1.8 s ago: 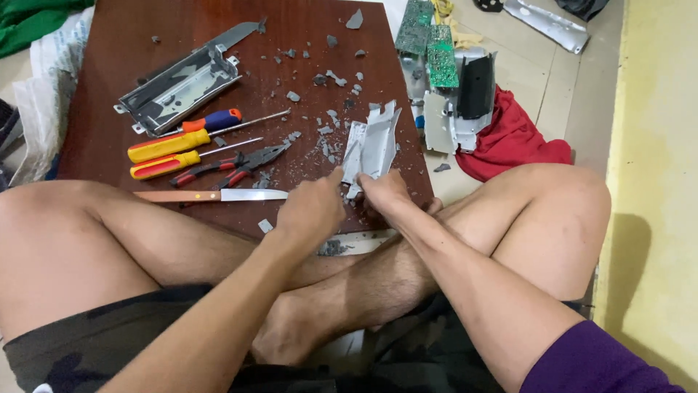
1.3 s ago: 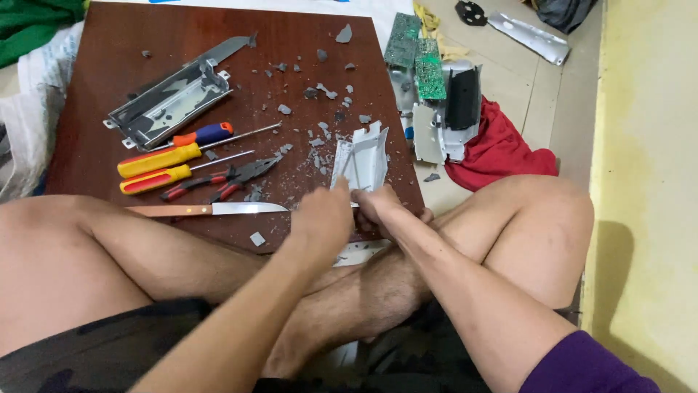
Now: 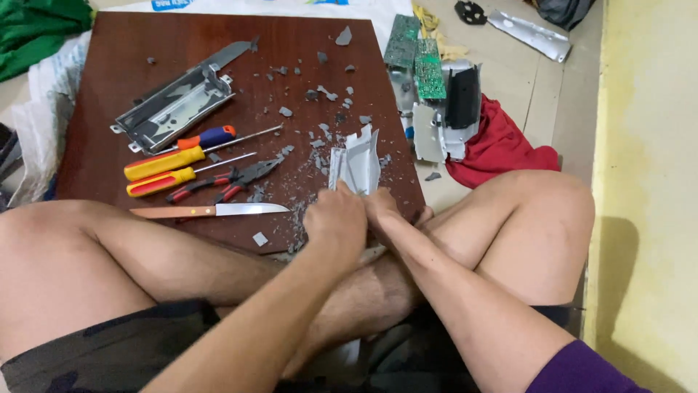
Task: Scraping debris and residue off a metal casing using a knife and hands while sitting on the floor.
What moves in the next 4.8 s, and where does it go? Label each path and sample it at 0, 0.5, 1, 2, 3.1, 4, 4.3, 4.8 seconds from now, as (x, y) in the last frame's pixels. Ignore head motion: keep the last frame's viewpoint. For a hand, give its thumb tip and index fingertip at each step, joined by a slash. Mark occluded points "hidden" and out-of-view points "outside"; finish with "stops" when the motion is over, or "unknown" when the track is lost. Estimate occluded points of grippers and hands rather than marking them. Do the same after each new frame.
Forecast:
bent silver metal casing: (357, 163) (359, 164) (348, 170) stops
blue-handled screwdriver: (349, 178) (351, 179) (345, 186) (328, 175) (323, 183) (328, 195) (329, 193) (326, 182)
left hand: (342, 206)/(336, 184) (350, 201)/(341, 196) (346, 229)/(331, 190) (329, 213)/(324, 188) (325, 216)/(318, 191) (328, 236)/(322, 204) (327, 229)/(325, 199) (327, 216)/(325, 191)
right hand: (345, 199)/(363, 204) (349, 198)/(365, 203) (348, 210)/(357, 213) (351, 207)/(360, 209) (332, 204)/(349, 212) (337, 204)/(358, 205) stops

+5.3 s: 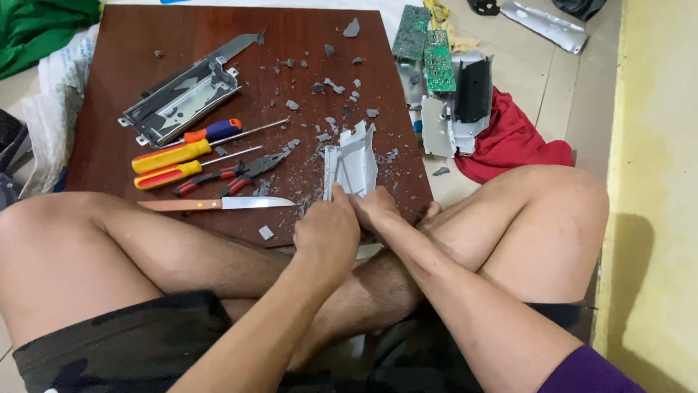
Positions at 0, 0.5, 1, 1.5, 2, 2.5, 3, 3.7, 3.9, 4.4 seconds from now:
bent silver metal casing: (351, 163) (349, 174) (349, 179) (348, 174) (341, 173) (356, 177) (367, 170) (368, 165) (365, 161) (365, 151)
blue-handled screwdriver: (336, 180) (286, 139) (268, 127) (268, 127) (271, 119) (273, 128) (282, 123) (338, 215) (343, 184) (349, 178)
wooden-handled knife: (220, 203) (220, 203) (220, 203) (220, 203) (220, 203) (219, 229) (247, 243) stops
left hand: (340, 218)/(336, 187) (283, 183)/(281, 149) (326, 172)/(328, 161) (318, 151)/(325, 153) (291, 144)/(286, 139) (259, 235)/(260, 222) (275, 144)/(266, 140) (334, 247)/(337, 222) (343, 211)/(343, 199) (344, 209)/(341, 183)
right hand: (344, 200)/(361, 202) (355, 204)/(372, 204) (356, 214)/(366, 220) (347, 211)/(363, 216) (341, 210)/(358, 220) (371, 205)/(392, 196) (367, 192)/(385, 196) (363, 195)/(380, 198) (360, 194)/(373, 199) (361, 187)/(374, 184)

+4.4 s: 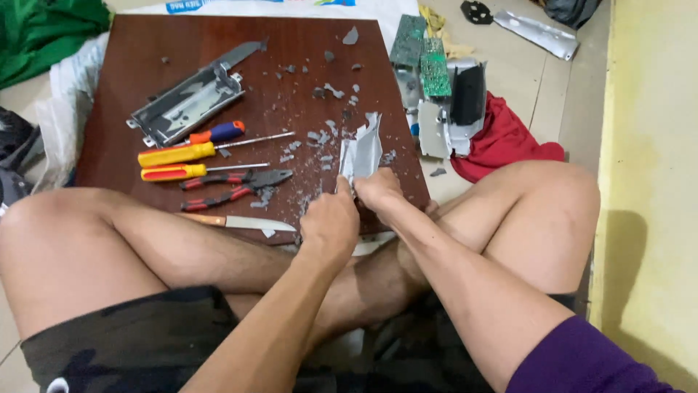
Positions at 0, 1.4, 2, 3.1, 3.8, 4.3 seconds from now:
bent silver metal casing: (361, 152) (369, 170) (363, 171) (369, 169) (346, 175) (337, 182)
blue-handled screwdriver: (345, 177) (321, 210) (319, 204) (323, 208) (301, 138) (309, 144)
left hand: (340, 207)/(338, 183) (329, 198)/(327, 181) (324, 192)/(334, 182) (334, 177)/(342, 173) (323, 164)/(315, 147) (302, 162)/(301, 170)
right hand: (358, 187)/(370, 184) (369, 200)/(389, 196) (363, 194)/(373, 213) (363, 200)/(379, 194) (354, 211)/(365, 187) (343, 210)/(370, 203)

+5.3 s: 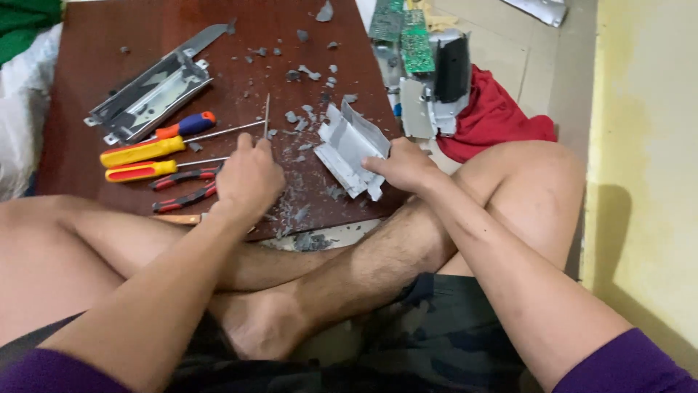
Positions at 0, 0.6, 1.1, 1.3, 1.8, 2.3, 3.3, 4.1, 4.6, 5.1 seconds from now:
bent silver metal casing: (352, 148) (343, 151) (321, 158) (315, 159) (312, 163) (312, 167) (320, 154) stops
blue-handled screwdriver: (265, 133) (178, 158) (186, 160) stops
wooden-handled knife: (199, 219) (199, 219) (181, 217) (195, 170) (209, 162) (217, 155) (197, 204) (209, 198) (212, 199) (217, 200)
left hand: (269, 169)/(261, 159) (216, 189)/(215, 187) (240, 195)/(237, 192) (270, 177)/(265, 175) (281, 178)/(269, 181) (286, 191)/(271, 184) (268, 179)/(255, 182) (277, 173)/(265, 179) stops
right hand: (363, 162)/(387, 154) (333, 174)/(376, 129) (348, 184)/(331, 117) (346, 180)/(323, 120) (346, 180)/(314, 121) (346, 180)/(309, 126) (335, 188)/(342, 122) (333, 193)/(343, 123) (334, 190)/(345, 120) (338, 190)/(345, 120)

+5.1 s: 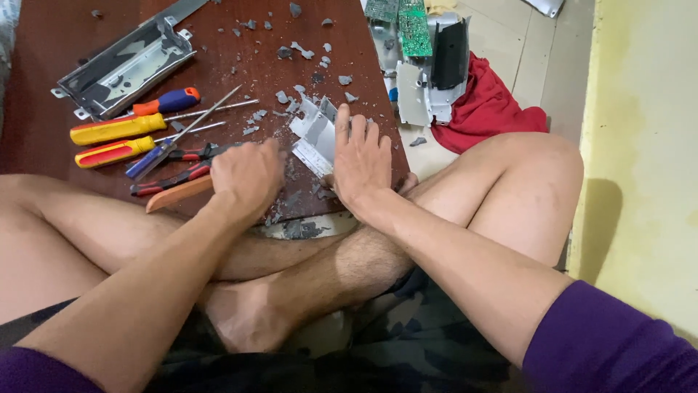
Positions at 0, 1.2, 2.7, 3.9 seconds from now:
bent silver metal casing: (318, 138) (318, 136) (346, 150) (313, 105)
blue-handled screwdriver: (182, 133) (182, 133) (182, 133) (195, 126)
left hand: (279, 155)/(264, 163) (279, 158)/(271, 164) (283, 165)/(272, 170) (198, 159)/(178, 151)
right hand: (337, 177)/(347, 104) (347, 158)/(345, 104) (347, 157)/(379, 133) (351, 137)/(348, 116)

